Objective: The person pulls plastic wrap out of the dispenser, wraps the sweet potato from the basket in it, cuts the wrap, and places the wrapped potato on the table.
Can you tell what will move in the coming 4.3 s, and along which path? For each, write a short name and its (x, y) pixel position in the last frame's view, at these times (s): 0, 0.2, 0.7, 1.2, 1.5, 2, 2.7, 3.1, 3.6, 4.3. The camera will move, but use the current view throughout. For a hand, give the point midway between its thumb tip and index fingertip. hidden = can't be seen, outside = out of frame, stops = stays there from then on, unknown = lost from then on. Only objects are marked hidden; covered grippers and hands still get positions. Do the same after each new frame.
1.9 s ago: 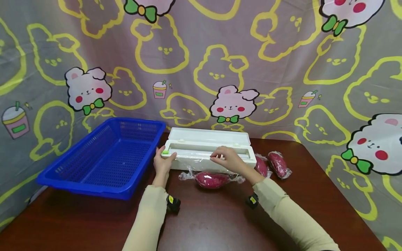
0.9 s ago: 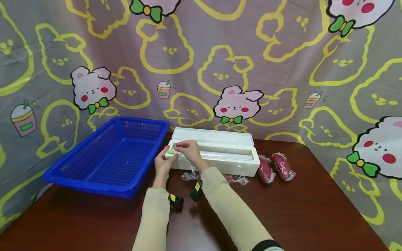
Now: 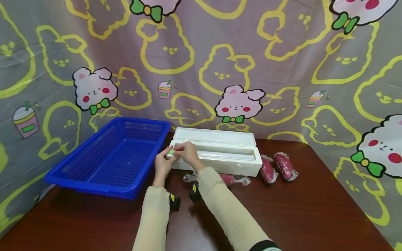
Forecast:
green slide cutter of the wrap dispenser: (171, 153) (171, 153) (174, 153) (176, 153) (177, 152) (184, 154) (187, 155) (194, 155) (209, 156) (213, 157)

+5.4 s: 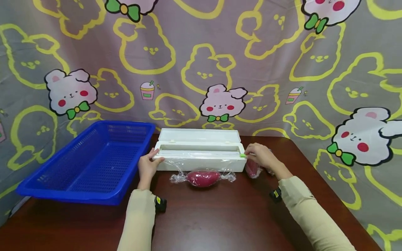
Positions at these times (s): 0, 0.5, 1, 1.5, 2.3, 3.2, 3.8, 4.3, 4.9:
purple sweet potato in plastic wrap: (203, 178) (203, 178) (203, 178) (203, 178) (204, 185) (211, 195) (211, 202) stops
left hand: (160, 153) (161, 154) (165, 157) (166, 163) (172, 183) (173, 205) (189, 192) (197, 199) (196, 200)
right hand: (243, 156) (247, 157) (242, 155) (234, 166) (239, 177) (231, 177) (216, 199) (215, 204) (219, 200)

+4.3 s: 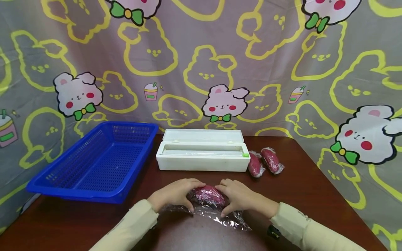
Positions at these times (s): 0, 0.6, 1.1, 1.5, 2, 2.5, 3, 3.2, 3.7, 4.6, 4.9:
purple sweet potato in plastic wrap: (209, 196) (211, 196) (212, 209) (212, 202) (213, 198) (209, 199) (212, 200) (213, 202) (217, 201) stops
left hand: (199, 198) (198, 198) (200, 211) (201, 198) (201, 191) (203, 192) (207, 193) (209, 199) (204, 203) (210, 198) (210, 197)
right hand: (217, 202) (221, 198) (225, 209) (223, 201) (225, 197) (217, 194) (220, 199) (222, 201) (221, 203) (224, 200) (226, 201)

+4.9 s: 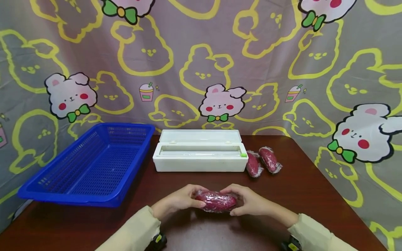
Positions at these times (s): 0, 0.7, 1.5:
purple sweet potato in plastic wrap: (217, 202) (240, 191) hidden
right hand: (224, 203) (246, 198) unknown

